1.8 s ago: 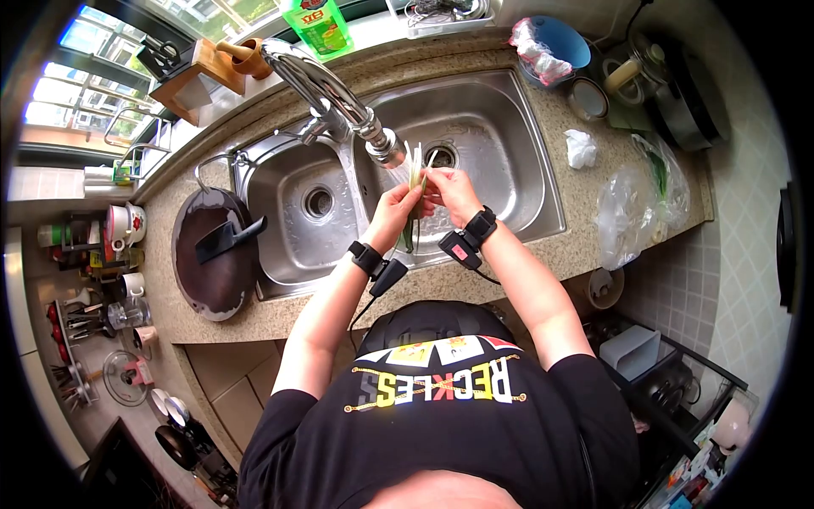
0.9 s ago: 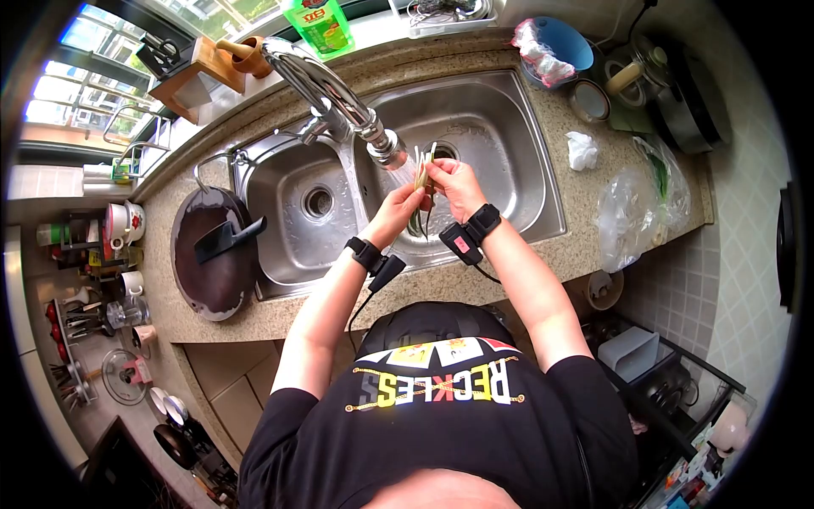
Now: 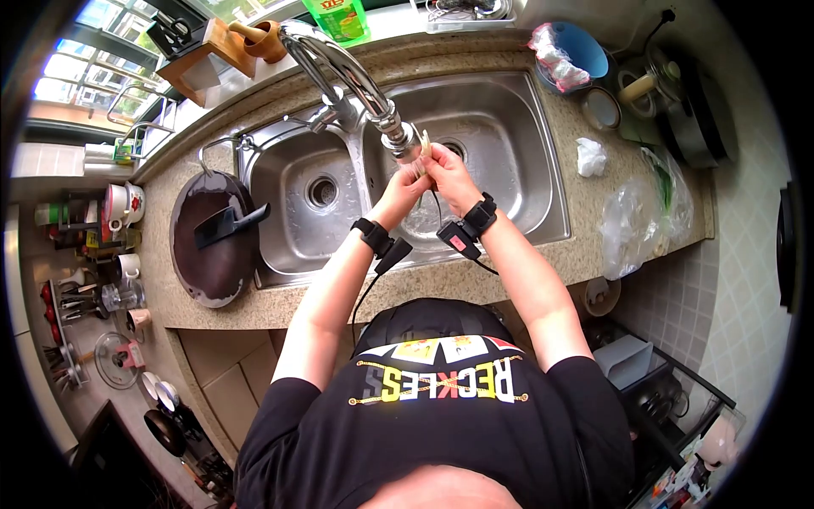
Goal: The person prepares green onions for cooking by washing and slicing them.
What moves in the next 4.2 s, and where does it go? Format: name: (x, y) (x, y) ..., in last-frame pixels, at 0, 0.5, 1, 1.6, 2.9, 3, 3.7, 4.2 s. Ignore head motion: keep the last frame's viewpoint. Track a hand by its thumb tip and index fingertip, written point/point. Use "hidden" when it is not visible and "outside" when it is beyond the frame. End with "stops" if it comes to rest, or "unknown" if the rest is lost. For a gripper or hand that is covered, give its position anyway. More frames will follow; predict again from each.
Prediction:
bunch of green onions: (425, 172) (459, 146) (476, 159) (500, 164) (493, 183) (491, 180) (505, 175) (511, 168)
left hand: (436, 172)/(441, 168) (417, 180)/(419, 187) (399, 182)/(409, 186) (389, 183)/(401, 191) (414, 206)/(415, 208) (409, 197)/(410, 200) (408, 215)/(413, 214) (393, 194)/(396, 197)
right hand: (422, 149)/(413, 148) (495, 116)/(487, 117) (546, 129)/(539, 129) (568, 142)/(561, 141) (565, 142)/(558, 139) (564, 144)/(558, 141) (582, 141)/(575, 138) (577, 144)/(570, 140)

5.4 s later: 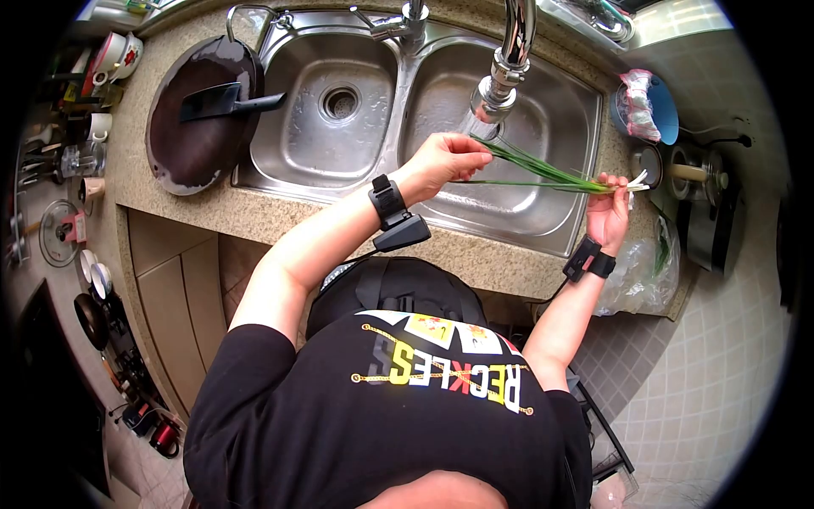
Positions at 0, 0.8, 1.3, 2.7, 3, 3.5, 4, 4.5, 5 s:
bunch of green onions: (553, 173) (544, 171) (558, 178) (563, 176) (568, 167) (566, 174) (518, 172) (469, 147) (463, 148)
left hand: (488, 154)/(488, 152) (481, 154)/(482, 154) (471, 119)/(472, 124) (470, 119)/(471, 131) (473, 124)/(483, 138) (482, 125)/(481, 124) (482, 122)/(486, 112) (470, 120)/(481, 118) (471, 142)/(477, 149)
right hand: (624, 186)/(622, 182) (615, 182)/(612, 176) (628, 194)/(626, 189) (626, 196)/(622, 192) (627, 198)/(624, 194) (624, 198)/(621, 194) (533, 144)/(527, 148) (477, 128)/(473, 125) (477, 134)/(477, 138)

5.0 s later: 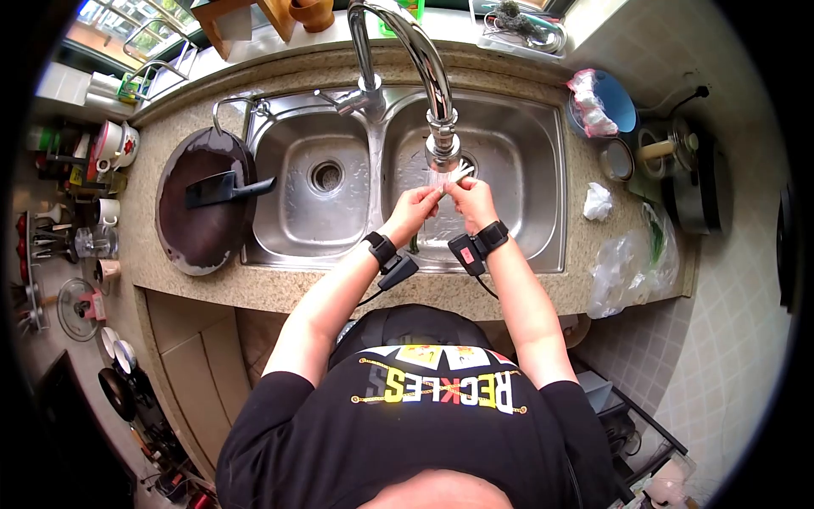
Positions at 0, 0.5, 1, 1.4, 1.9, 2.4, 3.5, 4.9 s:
bunch of green onions: (435, 197) (434, 201) (439, 204) (444, 198) (442, 188) (454, 184) (453, 177) (507, 178)
left hand: (440, 190)/(447, 195) (437, 185)/(441, 200) (447, 189)/(448, 204) (448, 187)/(454, 198) (445, 186)/(452, 188) (438, 194)/(437, 191) (372, 159)/(370, 143) (410, 169)/(412, 157)
right hand: (444, 182)/(446, 185) (459, 176)/(451, 185) (490, 167)/(493, 167) (459, 182)/(447, 187) (446, 169)/(433, 167) (471, 157)/(464, 162) (449, 167)/(442, 165) (520, 156)/(512, 160)

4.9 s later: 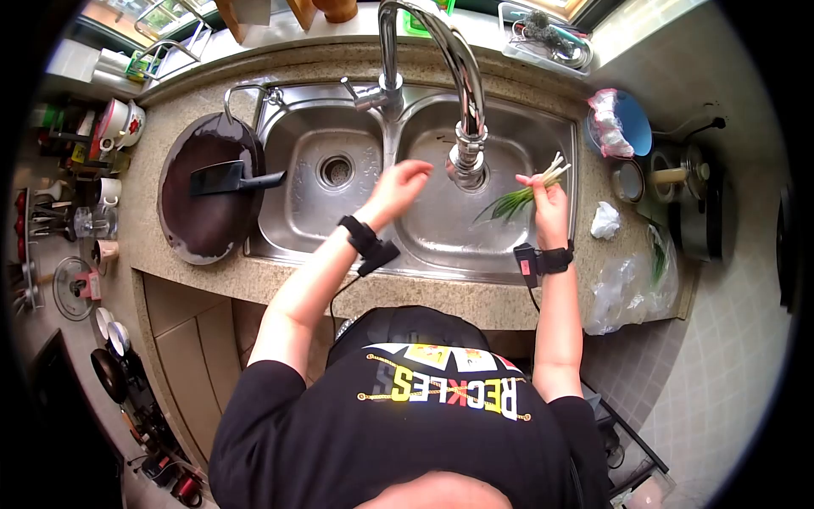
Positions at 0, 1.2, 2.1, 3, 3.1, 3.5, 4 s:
bunch of green onions: (524, 193) (464, 220) (138, 290) (169, 214) (166, 205) (140, 223) (114, 236)
black cleaver: (230, 179) (230, 179) (219, 181) (306, 195) (283, 187) (158, 194) (127, 218)
left hand: (427, 175)/(429, 162) (461, 227)/(469, 226) (121, 284)/(125, 287) (151, 184)/(155, 191) (151, 177)/(154, 183) (126, 189)/(131, 193) (104, 211)/(106, 214)
right hand: (539, 174)/(531, 176) (535, 231)/(530, 221) (260, 199)/(251, 175) (318, 239)/(328, 241) (297, 242)/(312, 239) (172, 243)/(168, 229) (160, 228)/(161, 196)

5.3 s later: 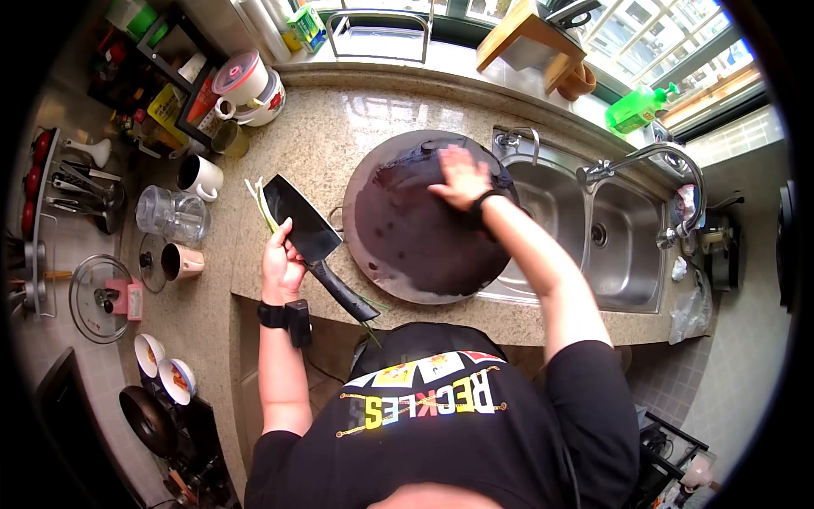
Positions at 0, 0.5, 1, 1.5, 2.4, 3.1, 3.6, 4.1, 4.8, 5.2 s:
bunch of green onions: (303, 261) (382, 249) (426, 216) (417, 220) (425, 234) (425, 235) (428, 234) (437, 219) (476, 214) (461, 216)
black cleaver: (309, 234) (402, 222) (454, 216) (533, 224) (463, 245) (438, 230) (434, 219) (473, 212) (540, 240) (530, 239)
left hand: (288, 216)/(286, 229) (383, 190)/(373, 196) (450, 190)/(441, 197) (451, 222)/(458, 197) (426, 240)/(424, 227) (426, 234)/(422, 234) (421, 236)/(420, 232) (422, 209)/(419, 203) (504, 207)/(498, 192) (477, 222)/(477, 210)
right hand: (433, 188)/(447, 151) (528, 242)/(538, 227) (457, 267)/(473, 236) (528, 271)/(536, 249) (485, 287)/(488, 267) (464, 272)/(466, 267) (460, 263)/(461, 253) (487, 262)/(492, 245) (543, 281)/(546, 268) (537, 281)/(539, 268)

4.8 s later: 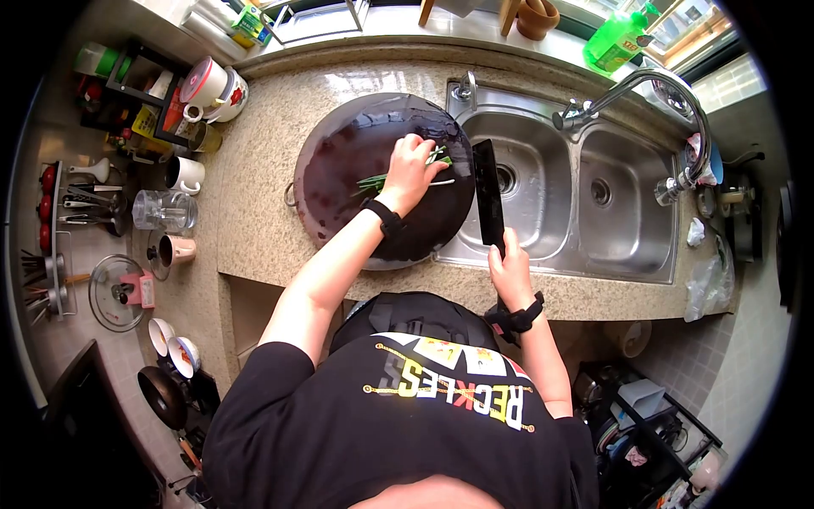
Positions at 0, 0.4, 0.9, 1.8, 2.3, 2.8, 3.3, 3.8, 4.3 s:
bunch of green onions: (410, 173) (399, 177) (364, 191) (355, 198) (361, 188) (366, 188) (361, 190) (382, 177) (381, 176)
black cleaver: (488, 195) (475, 195) (428, 202) (371, 213) (357, 194) (356, 195) (363, 185) (430, 190) (425, 193)
left hand: (443, 162)/(433, 146) (419, 181)/(416, 168) (372, 201)/(367, 167) (347, 203)/(347, 199) (344, 201)/(344, 202) (347, 201)/(344, 199) (347, 200)/(340, 194) (377, 159)/(369, 154) (373, 157)/(370, 147)
right hand: (496, 243)/(499, 227) (487, 243)/(489, 228) (449, 250)/(449, 234) (400, 253)/(400, 241) (389, 232)/(390, 226) (391, 231)/(392, 226) (392, 228)/(395, 217) (447, 238)/(450, 224) (446, 238)/(449, 226)

